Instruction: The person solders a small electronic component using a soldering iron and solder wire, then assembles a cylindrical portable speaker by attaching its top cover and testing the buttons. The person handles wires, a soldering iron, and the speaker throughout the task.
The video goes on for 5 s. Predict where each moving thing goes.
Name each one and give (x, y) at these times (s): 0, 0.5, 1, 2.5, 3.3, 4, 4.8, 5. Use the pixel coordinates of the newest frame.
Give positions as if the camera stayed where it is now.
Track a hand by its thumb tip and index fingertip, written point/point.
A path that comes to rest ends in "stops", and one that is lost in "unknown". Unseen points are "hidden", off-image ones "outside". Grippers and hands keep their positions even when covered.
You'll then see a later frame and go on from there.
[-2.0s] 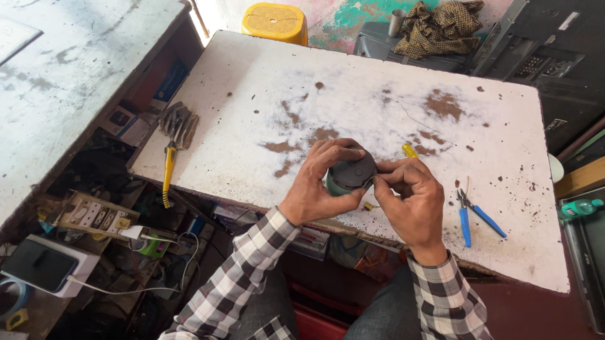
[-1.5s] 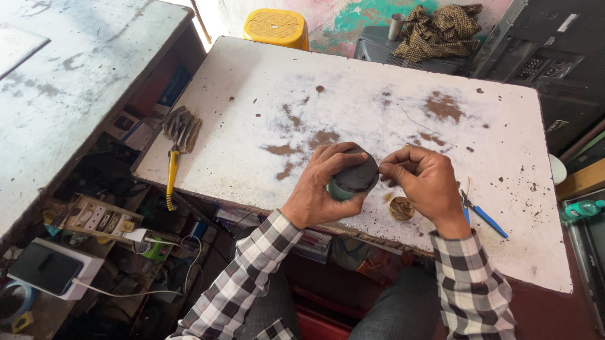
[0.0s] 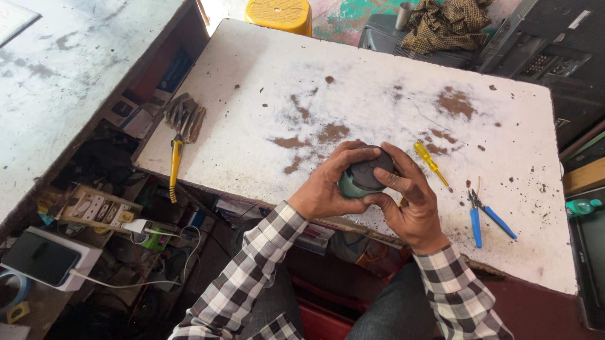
green cylindrical speaker body: (356, 186) (358, 188) (355, 188) (367, 197) (374, 196) (332, 174) (305, 165) (305, 166)
black round speaker top cover: (371, 169) (372, 171) (370, 169) (373, 169) (380, 168) (320, 148) (286, 142) (288, 141)
left hand: (373, 204)/(378, 151) (370, 205)/(374, 153) (369, 202)/(371, 150) (377, 189)/(371, 152) (383, 188)/(378, 151) (300, 157)/(322, 134) (285, 154)/(287, 136) (287, 156)/(289, 138)
right hand: (364, 201)/(375, 175) (366, 200)/(388, 152) (365, 197)/(394, 161) (383, 182)/(383, 151) (369, 204)/(418, 166) (309, 187)/(349, 151) (290, 180)/(320, 145) (289, 180)/(320, 146)

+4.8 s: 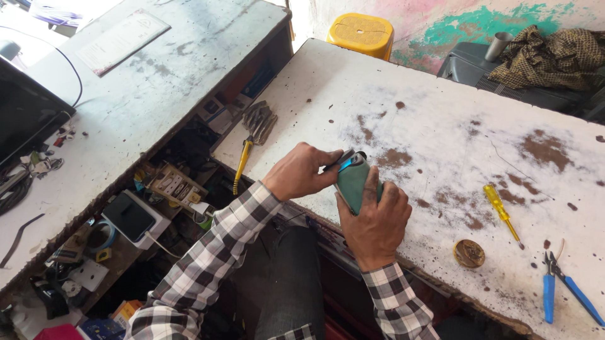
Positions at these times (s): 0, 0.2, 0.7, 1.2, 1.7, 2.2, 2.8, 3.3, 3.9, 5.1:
green cylindrical speaker body: (356, 185) (356, 186) (375, 187) (393, 205) (396, 207) (404, 215) (399, 232) (397, 235) (398, 241) (399, 222)
black round speaker top cover: (341, 160) (343, 159) (367, 154) (395, 154) (403, 161) (423, 178) (419, 217) (418, 223) (417, 223) (420, 205)
left hand: (338, 171)/(344, 154) (339, 173)/(345, 156) (375, 180)/(369, 148) (400, 184)/(391, 144) (409, 196)/(399, 149) (428, 221)/(418, 166) (428, 260)/(405, 202) (426, 263)/(397, 202) (418, 264)/(420, 214) (422, 245)/(401, 189)
right hand: (338, 197)/(375, 168) (338, 196)/(375, 169) (355, 199)/(400, 169) (408, 165)/(405, 152) (419, 178)/(411, 160) (439, 210)/(436, 190) (423, 254)/(423, 228) (421, 259)/(426, 232) (418, 259)/(424, 235) (417, 238)/(430, 205)

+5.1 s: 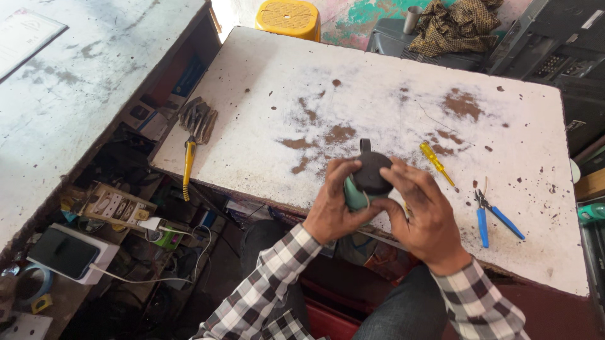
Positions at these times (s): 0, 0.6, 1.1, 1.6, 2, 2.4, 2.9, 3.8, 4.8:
green cylindrical speaker body: (358, 193) (361, 189) (364, 196) (362, 207) (360, 180) (361, 179) (366, 177) (381, 185) (384, 184)
black round speaker top cover: (373, 173) (366, 149) (373, 168) (374, 187) (361, 138) (363, 136) (373, 136) (391, 161) (393, 149)
left hand: (381, 209)/(355, 162) (378, 186)/(351, 142) (384, 204)/(353, 161) (385, 221)/(356, 177) (376, 177)/(345, 131) (378, 173)/(348, 127) (389, 174)/(358, 127) (396, 201)/(375, 153) (397, 202)/(374, 140)
right hand: (376, 203)/(383, 171) (370, 175)/(375, 145) (378, 193)/(382, 164) (377, 213)/(388, 179) (362, 165)/(371, 129) (364, 160)/(372, 128) (370, 156)/(380, 127) (375, 185)/(396, 152) (378, 181)/(398, 144)

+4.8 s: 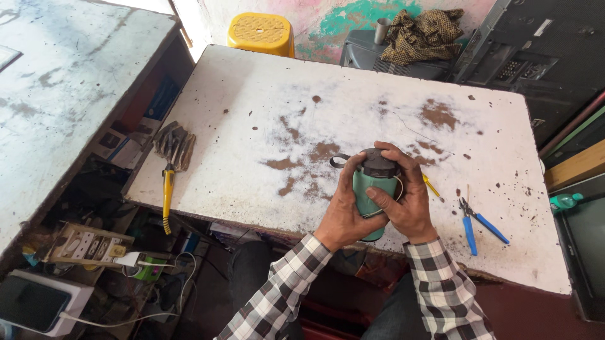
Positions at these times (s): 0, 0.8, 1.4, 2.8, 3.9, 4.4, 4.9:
green cylindrical speaker body: (373, 196) (373, 204) (396, 195) (369, 211) (375, 204) stops
black round speaker top cover: (379, 161) (376, 171) (408, 171) (383, 189) (387, 184) stops
left hand: (387, 213)/(360, 153) (385, 222)/(352, 165) (414, 224)/(369, 157) (393, 242)/(350, 160) (398, 208)/(379, 163) stops
right hand: (368, 195)/(385, 156) (366, 206)/(381, 166) (421, 180)/(418, 166) (393, 208)/(391, 158) (413, 171)/(388, 165) (414, 167)/(387, 165) (423, 176)/(399, 165)

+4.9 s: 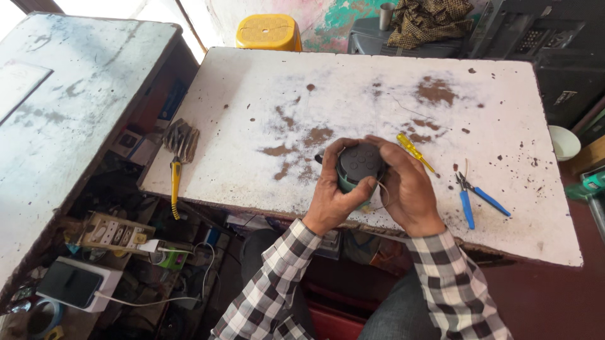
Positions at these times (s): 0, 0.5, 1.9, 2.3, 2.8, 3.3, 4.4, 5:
right hand: (393, 151)/(372, 143) (384, 188)/(385, 178) (386, 167)/(387, 161) (381, 148)/(371, 143) (377, 152)/(367, 148) (377, 150)/(368, 148) (382, 154)/(374, 148) (382, 160)/(377, 150)

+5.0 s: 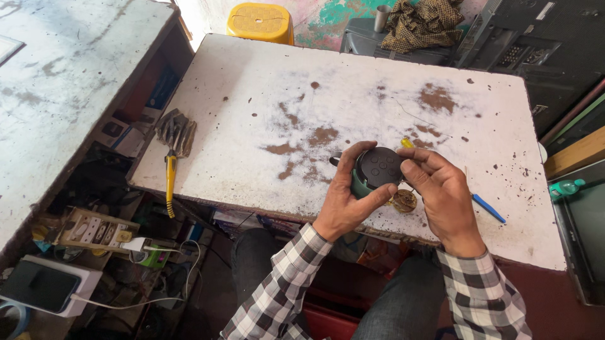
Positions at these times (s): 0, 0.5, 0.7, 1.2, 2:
left hand: (392, 191)/(373, 145) (394, 197)/(375, 144) (394, 194)/(378, 149) (395, 192)/(382, 147) (377, 210)/(342, 147)
right hand: (407, 166)/(398, 154) (404, 170)/(400, 151) (403, 171)/(401, 151) (409, 175)/(404, 159) (380, 206)/(397, 170)

